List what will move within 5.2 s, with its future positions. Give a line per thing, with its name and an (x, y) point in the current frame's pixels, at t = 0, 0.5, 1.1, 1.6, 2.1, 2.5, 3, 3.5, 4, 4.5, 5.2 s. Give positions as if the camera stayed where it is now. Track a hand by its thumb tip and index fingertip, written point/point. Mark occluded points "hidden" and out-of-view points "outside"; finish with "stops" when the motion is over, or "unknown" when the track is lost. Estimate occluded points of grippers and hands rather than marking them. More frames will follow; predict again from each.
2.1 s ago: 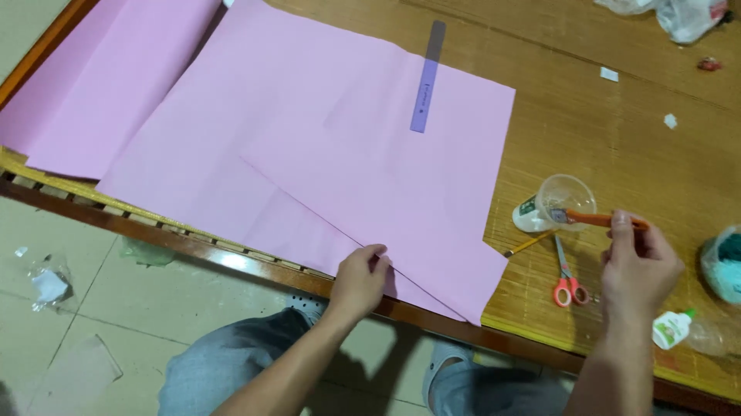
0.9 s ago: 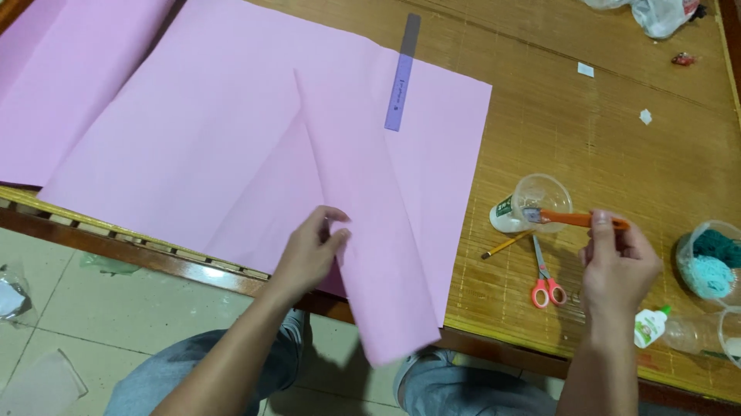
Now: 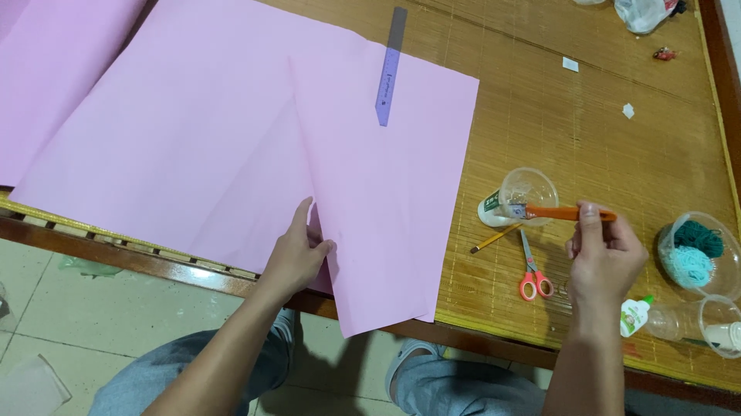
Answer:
pink paper strip: (357, 194) (301, 156) (319, 38) (301, 180) (298, 182) (304, 180) (309, 173) (233, 176) outside outside outside
orange toothbrush: (563, 213) (570, 215) (562, 215) (559, 214) (552, 212) (545, 214) (546, 217) (554, 229) stops
left hand: (328, 243)/(312, 200) (258, 180)/(262, 180) (183, 158)/(198, 130) (274, 243)/(280, 209) (142, 219)/(147, 222) (191, 224)/(150, 222) (170, 204)/(174, 211) (27, 201)/(39, 185) outside outside outside
right hand: (590, 206)/(582, 206) (596, 206)/(587, 209) (590, 203)/(581, 206) (575, 201)/(571, 204) (579, 195)/(576, 199) (571, 199)/(569, 203) (570, 202)/(567, 203) (619, 210)/(618, 205) (402, 290)/(398, 263) (344, 301)/(352, 270) (343, 363)/(349, 365)

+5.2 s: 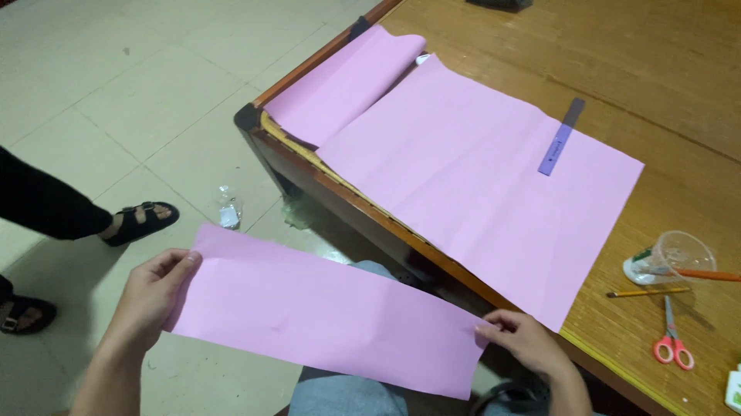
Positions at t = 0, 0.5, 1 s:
pink paper strip: (330, 314) (382, 300) (582, 381)
left hand: (196, 256)/(206, 266) (234, 241)/(239, 246) (496, 285)/(493, 287)
right hand: (475, 327)/(476, 334) (576, 327)/(566, 313) outside

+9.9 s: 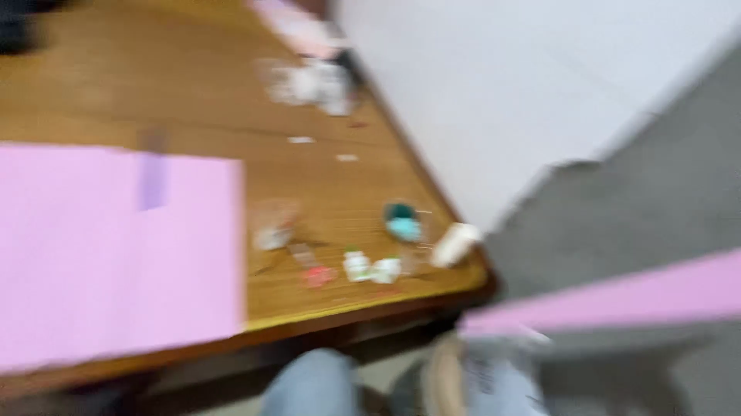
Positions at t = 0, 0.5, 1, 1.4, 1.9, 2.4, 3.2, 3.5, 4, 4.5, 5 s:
pink paper strip: hidden hidden (78, 233) (129, 207) (112, 276) (93, 285) (65, 278) (70, 289) stops

